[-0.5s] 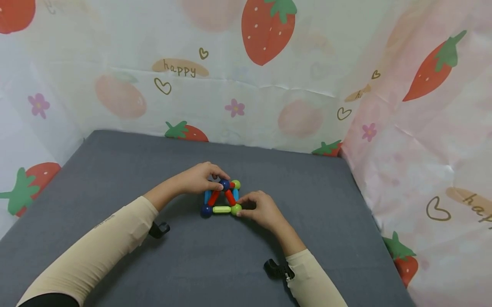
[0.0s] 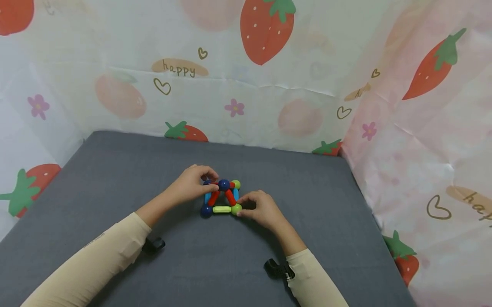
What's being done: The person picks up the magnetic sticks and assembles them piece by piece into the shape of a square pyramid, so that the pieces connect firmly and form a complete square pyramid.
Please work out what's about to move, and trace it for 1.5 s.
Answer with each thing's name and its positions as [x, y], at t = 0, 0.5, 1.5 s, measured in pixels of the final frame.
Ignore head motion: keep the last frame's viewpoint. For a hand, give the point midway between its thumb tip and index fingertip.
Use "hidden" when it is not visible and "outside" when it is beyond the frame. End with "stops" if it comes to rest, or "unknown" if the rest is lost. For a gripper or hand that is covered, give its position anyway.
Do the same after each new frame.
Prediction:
left hand: [218, 183] [214, 195] [216, 195]
right hand: [235, 204] [234, 195] [223, 183]

